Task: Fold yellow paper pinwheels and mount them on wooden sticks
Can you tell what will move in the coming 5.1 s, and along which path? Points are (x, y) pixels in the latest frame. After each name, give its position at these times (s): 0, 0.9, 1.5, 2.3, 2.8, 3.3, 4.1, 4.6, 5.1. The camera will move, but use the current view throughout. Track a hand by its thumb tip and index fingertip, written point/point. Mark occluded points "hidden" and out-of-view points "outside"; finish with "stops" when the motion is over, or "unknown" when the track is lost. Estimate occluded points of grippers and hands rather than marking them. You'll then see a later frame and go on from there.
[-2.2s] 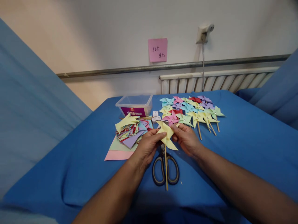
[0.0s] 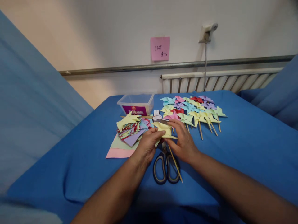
yellow paper pinwheel on wooden stick: (164, 132) (164, 131) (164, 132) (161, 129) stops
left hand: (167, 131)/(165, 129) (168, 131)/(164, 129) (169, 132)/(167, 129) (164, 128)/(162, 126) (161, 127)/(158, 126) (158, 123)/(159, 123) (161, 127)/(159, 126) stops
right hand: (165, 139)/(167, 124) (168, 136)/(167, 126) (168, 137)/(166, 124) (167, 132)/(168, 134) (163, 137)/(165, 138) (164, 135)/(166, 139) (166, 137)/(167, 132) (170, 133)/(168, 133) (172, 133)/(169, 132)

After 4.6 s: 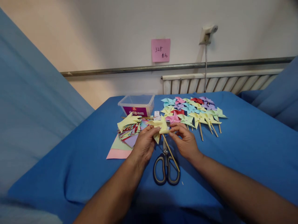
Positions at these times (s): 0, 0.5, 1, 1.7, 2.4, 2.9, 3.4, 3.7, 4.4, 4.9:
yellow paper pinwheel on wooden stick: (162, 128) (161, 129) (158, 127) (159, 127) (158, 125) (207, 116) (220, 114) (218, 113) (219, 114) (223, 116)
left hand: (163, 127)/(159, 127) (163, 127)/(160, 128) (160, 126)/(157, 125) (161, 126)/(157, 128) (161, 125)/(159, 124) (165, 127)/(165, 125) (168, 129)/(165, 125) (169, 131)/(167, 127) (168, 131)/(166, 127) (138, 118)/(135, 116)
right hand: (170, 133)/(169, 133) (173, 134)/(170, 133) (168, 136)/(170, 132) (155, 148)/(161, 148) (157, 143)/(161, 144) (209, 129)/(209, 134) (227, 125)/(225, 130) (226, 124)/(224, 128) (226, 122)/(226, 128) (168, 131)/(168, 136)

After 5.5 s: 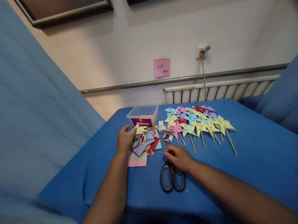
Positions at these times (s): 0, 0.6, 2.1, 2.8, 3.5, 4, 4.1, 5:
yellow slit paper square: (136, 129) (138, 130) (177, 134) (174, 132) (170, 131) stops
left hand: (135, 128)/(132, 127) (136, 131)/(136, 133) (170, 135)/(172, 130) (171, 133)/(169, 134) (171, 132)/(169, 128) (167, 131)/(166, 127) (167, 131)/(165, 127) (171, 133)/(170, 128)
right hand: (165, 154)/(167, 158) (164, 156)/(164, 159) (178, 130)/(176, 132) (175, 134)/(174, 133) (174, 135)/(176, 141) (172, 138)/(175, 144) (173, 138)/(174, 143) (175, 138)/(175, 141)

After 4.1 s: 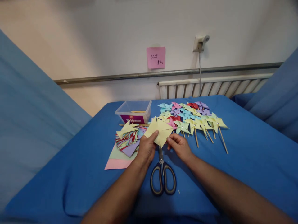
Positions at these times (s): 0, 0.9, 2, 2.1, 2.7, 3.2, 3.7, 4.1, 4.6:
yellow slit paper square: (159, 132) (161, 132) (162, 132) (162, 132) (169, 143) (171, 135) (172, 135) (170, 136) (163, 136)
left hand: (160, 131)/(158, 126) (164, 133)/(163, 128) (168, 137)/(167, 128) (168, 137)/(166, 128) (169, 147)/(170, 144) (169, 136)/(169, 136) (167, 135)/(168, 135) (170, 138)/(168, 137) (162, 135)/(162, 131)
right hand: (166, 138)/(167, 143) (168, 139)/(168, 141) (169, 138)/(169, 141) (169, 138)/(169, 142) (169, 142)/(169, 134) (171, 133)/(175, 130) (173, 133)/(176, 130) (170, 135)/(174, 132) (172, 137)/(175, 126)

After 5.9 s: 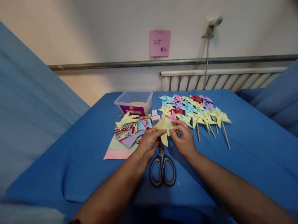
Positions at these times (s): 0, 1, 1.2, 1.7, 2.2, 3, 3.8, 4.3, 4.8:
yellow slit paper square: (165, 128) (167, 130) (169, 136) (171, 130) (170, 129) (161, 126) (166, 127) stops
left hand: (169, 131)/(165, 132) (169, 134)/(169, 131) (170, 138)/(171, 135) (169, 130)/(167, 130) (171, 131)/(171, 131) (160, 126)/(159, 120) (166, 129)/(165, 127) (169, 130)/(166, 128) (170, 131)/(167, 129)
right hand: (172, 130)/(172, 133) (171, 129)/(175, 120) (169, 134)/(169, 128) (171, 127)/(174, 123) (171, 127)/(175, 123) (169, 135)/(166, 127) (170, 131)/(171, 135) stops

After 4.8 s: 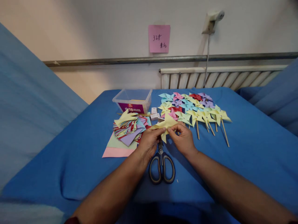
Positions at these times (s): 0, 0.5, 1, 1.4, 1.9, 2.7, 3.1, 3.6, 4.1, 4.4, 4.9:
yellow slit paper square: (166, 125) (167, 125) (167, 125) (166, 127) (166, 137) (169, 127) (166, 128) (161, 125) (164, 125) stops
left hand: (169, 129)/(166, 127) (169, 129)/(166, 127) (169, 129)/(166, 127) (168, 130)/(166, 127) (167, 139)/(168, 137) (171, 130)/(168, 129) (169, 129)/(167, 128) (161, 125)/(161, 120) (167, 129)/(167, 125) (168, 129)/(166, 127) (168, 129)/(165, 131)
right hand: (169, 128)/(171, 133) (169, 128)/(170, 133) (169, 128)/(171, 133) (170, 128)/(172, 128) (166, 135)/(168, 126) (170, 126)/(175, 122) (170, 126)/(174, 118) (166, 135)/(164, 130) (169, 131)/(170, 133) stops

